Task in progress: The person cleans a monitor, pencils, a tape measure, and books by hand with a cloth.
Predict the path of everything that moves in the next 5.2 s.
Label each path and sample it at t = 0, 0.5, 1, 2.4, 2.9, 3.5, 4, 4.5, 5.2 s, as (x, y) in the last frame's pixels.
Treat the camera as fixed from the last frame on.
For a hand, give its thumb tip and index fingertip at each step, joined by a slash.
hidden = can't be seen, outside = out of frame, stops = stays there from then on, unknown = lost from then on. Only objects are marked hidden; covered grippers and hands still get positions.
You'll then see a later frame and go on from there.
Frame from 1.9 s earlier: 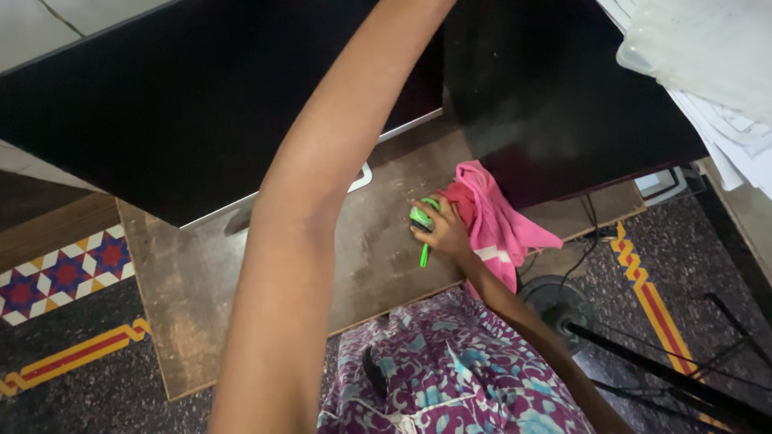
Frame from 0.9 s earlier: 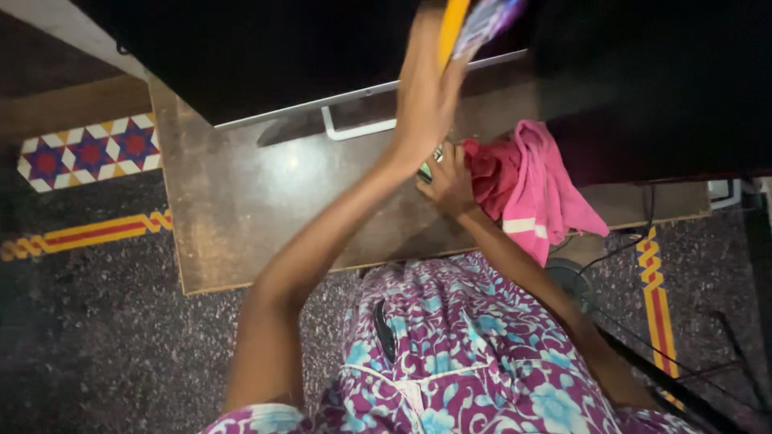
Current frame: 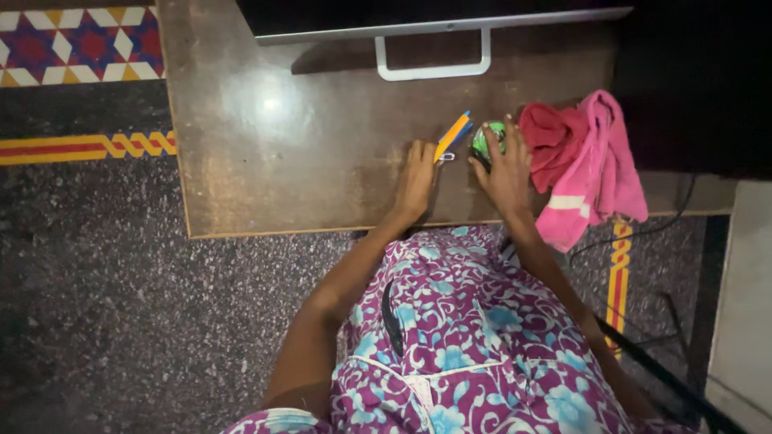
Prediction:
green tape measure: (490, 140) (445, 80) stops
orange pen: (451, 136) (424, 132) (408, 97) (394, 83) (393, 82) (398, 83) (400, 83) (401, 77) (400, 89)
light blue and white pen: (437, 118) (449, 122) (449, 122) (404, 97) (405, 79) (404, 83) (407, 80) (406, 94) (407, 89)
grey-blue pencil: hidden (434, 124) (434, 124) (434, 124) (434, 124) (408, 133) (414, 131) (408, 100) (427, 80)
dark blue pen: (458, 137) (409, 136) (409, 136) (409, 136) (409, 136) (409, 136) (409, 136) (409, 136) (429, 133)
white and pink eraser: (446, 157) (447, 154) (454, 158) (434, 139) stops
small black sharpener: (480, 160) (480, 151) hidden (456, 133) stops
left hand: (439, 161)/(434, 152) (423, 156)/(415, 141) (400, 113)/(394, 102) (390, 114)/(384, 105) (403, 108)/(383, 92) (406, 105)/(388, 88) (405, 101)/(386, 87) (396, 102)/(388, 90) (410, 160)/(411, 156)
right hand: (471, 162)/(486, 125) (495, 160)/(498, 148) (461, 156)/(462, 145) (412, 89)/(400, 89) (440, 117)/(428, 112) (435, 121)/(433, 119) (436, 125)/(431, 118) (421, 90)/(417, 85) (456, 105)/(461, 98)

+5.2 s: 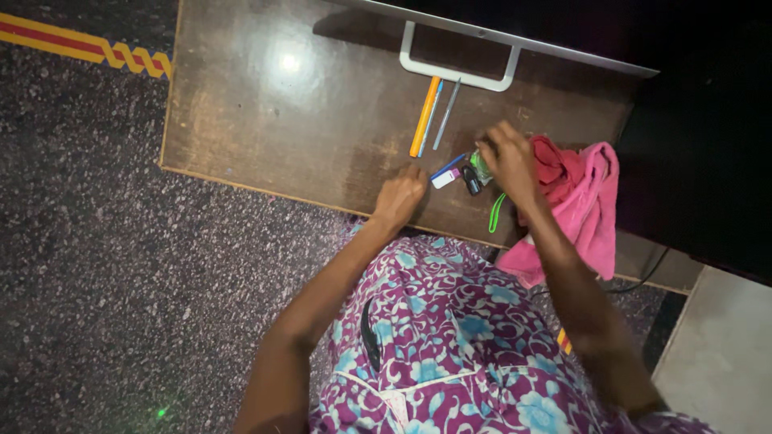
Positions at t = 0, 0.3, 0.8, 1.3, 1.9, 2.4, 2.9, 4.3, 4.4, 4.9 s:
green tape measure: (481, 164) (481, 164) (481, 164) (481, 164) (481, 164) (481, 164) (510, 143) (498, 109) stops
orange pen: (425, 116) (425, 116) (436, 97) (447, 92) (443, 93) (443, 97) (434, 112) stops
light blue and white pen: (431, 117) (431, 117) (442, 99) (453, 95) (448, 98) (446, 110) (440, 113) stops
dark blue pen: (446, 168) (462, 160) (473, 108) (463, 108) (456, 111) (449, 112) stops
white and pink eraser: (445, 178) (445, 178) (445, 178) (445, 178) (445, 178) (445, 178) hidden hidden (461, 175) (455, 142)
left hand: (416, 185)/(417, 181) (440, 188)/(434, 178) (447, 124)/(429, 105) (450, 109)/(435, 98) (445, 107)/(432, 98) (436, 111)/(432, 95) (470, 179)/(471, 166) (457, 193)/(463, 172) (458, 186)/(461, 165) (449, 151)/(447, 126)
right hand: (478, 147)/(485, 141) (458, 167)/(467, 163) (465, 111)/(474, 106) (455, 110)/(461, 108) (451, 118)/(460, 110) (465, 114)/(462, 100) (503, 182)/(488, 143) (498, 133)/(507, 96) (497, 132)/(508, 89) (483, 143)/(485, 121)

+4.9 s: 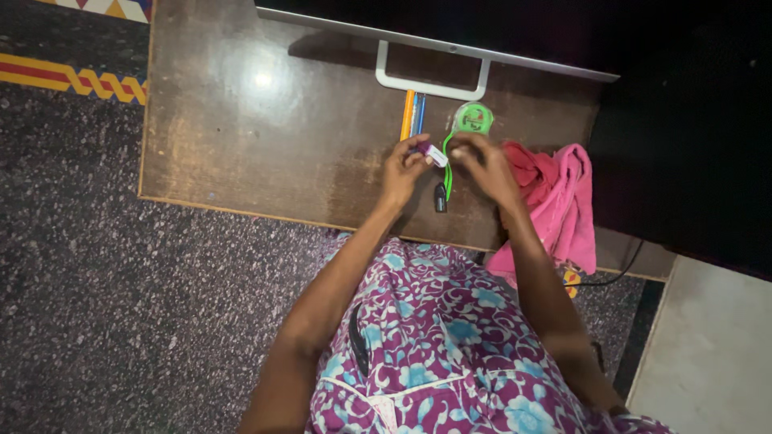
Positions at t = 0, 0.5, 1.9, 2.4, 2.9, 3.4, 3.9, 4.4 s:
white and pink eraser: (433, 153) (443, 139) (434, 127) stops
small black sharpener: (440, 199) hidden (428, 177) (434, 178) (435, 180) (432, 162) (434, 154) (437, 147)
left hand: (429, 161)/(425, 137) (447, 215)/(448, 184) (402, 193)/(391, 160) (384, 180)/(384, 159) (383, 167)/(383, 147) (405, 173)/(397, 128) (419, 177)/(408, 126) (422, 177)/(408, 123)
right hand: (461, 153)/(462, 132) (449, 149)/(452, 140) (427, 189)/(439, 164) (426, 193)/(437, 174) (442, 176)/(445, 167) (445, 164)/(447, 142) (435, 165)/(444, 136) (439, 159)/(454, 133)

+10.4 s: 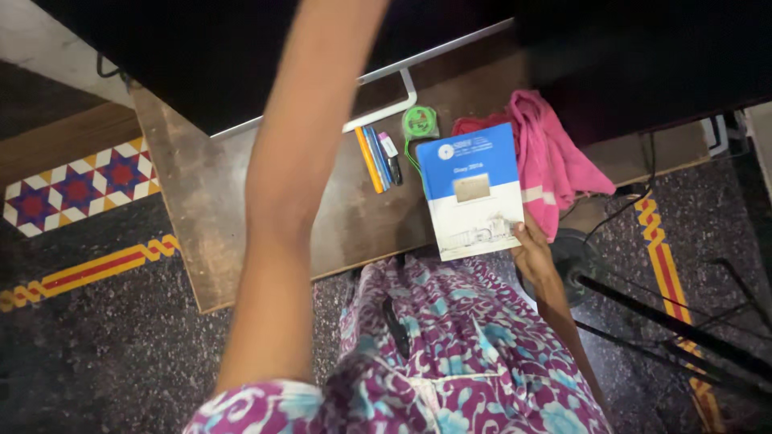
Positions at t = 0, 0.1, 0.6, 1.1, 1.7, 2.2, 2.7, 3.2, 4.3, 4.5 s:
blue and white diary: (472, 192) (463, 189) (416, 226) (412, 213) (377, 264) stops
dark notebook with gold leaves: hidden hidden (301, 74) (287, 105) (374, 125) (374, 130) (391, 127) (387, 135) (356, 105) (343, 111)
red cloth: (480, 125) (480, 125) (480, 125) (480, 125) (470, 167) (403, 170) (109, 420) (231, 240) (158, 367) (129, 400)
left hand: (388, 37)/outside (382, 61)/outside (300, 143)/(291, 92) (320, 199)/(308, 155) (363, 195)/(364, 182) (351, 188)/(369, 183) (349, 192)/(367, 170) (369, 200)/(371, 178) (306, 167)/(327, 143) (295, 172)/(318, 157)
right hand: (517, 223)/(513, 204) (513, 216)/(508, 196) (444, 210)/(437, 205) (441, 188)/(438, 177) (521, 125)/(513, 114) (546, 69)/(547, 36) (368, 218)/(352, 178) (330, 132)/(297, 86) (363, 202)/(332, 178) (371, 203)/(346, 178)

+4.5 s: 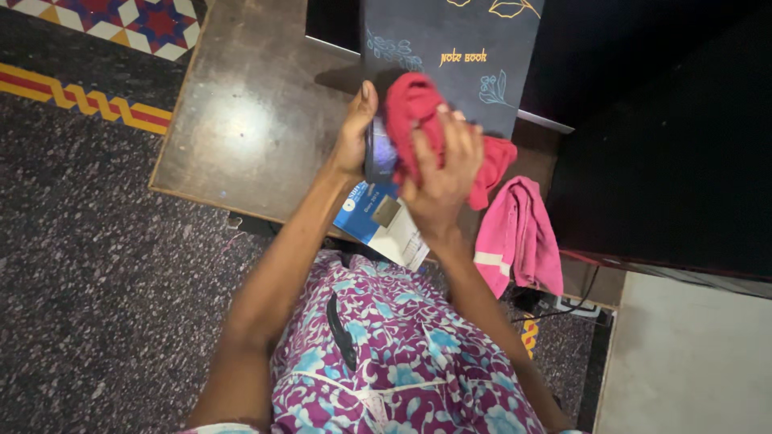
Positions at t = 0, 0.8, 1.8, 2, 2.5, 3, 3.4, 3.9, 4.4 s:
dark notebook with gold leaves: (449, 66) (476, 103) (509, 65) (439, 58) (440, 117) (462, 150) (462, 152) (461, 156) (444, 148)
red cloth: (437, 135) (488, 91) (560, 124) (490, 143) (507, 137) (495, 104) (494, 67) (492, 62) (521, 29)
left hand: (364, 86)/(392, 89) (403, 125)/(421, 115) (480, 117)/(429, 46) (489, 120)/(438, 58) (380, 105)/(415, 101) (384, 115)/(431, 118) (388, 112)/(431, 101) (414, 136)/(432, 134) (399, 137)/(419, 133)
right hand: (412, 162)/(419, 124) (448, 98)/(461, 39) (519, 157)/(553, 129) (465, 181)/(490, 156) (476, 175)/(515, 130) (453, 121)/(477, 78) (457, 87)/(477, 33) (436, 73)/(453, 18) (507, 39)/outside

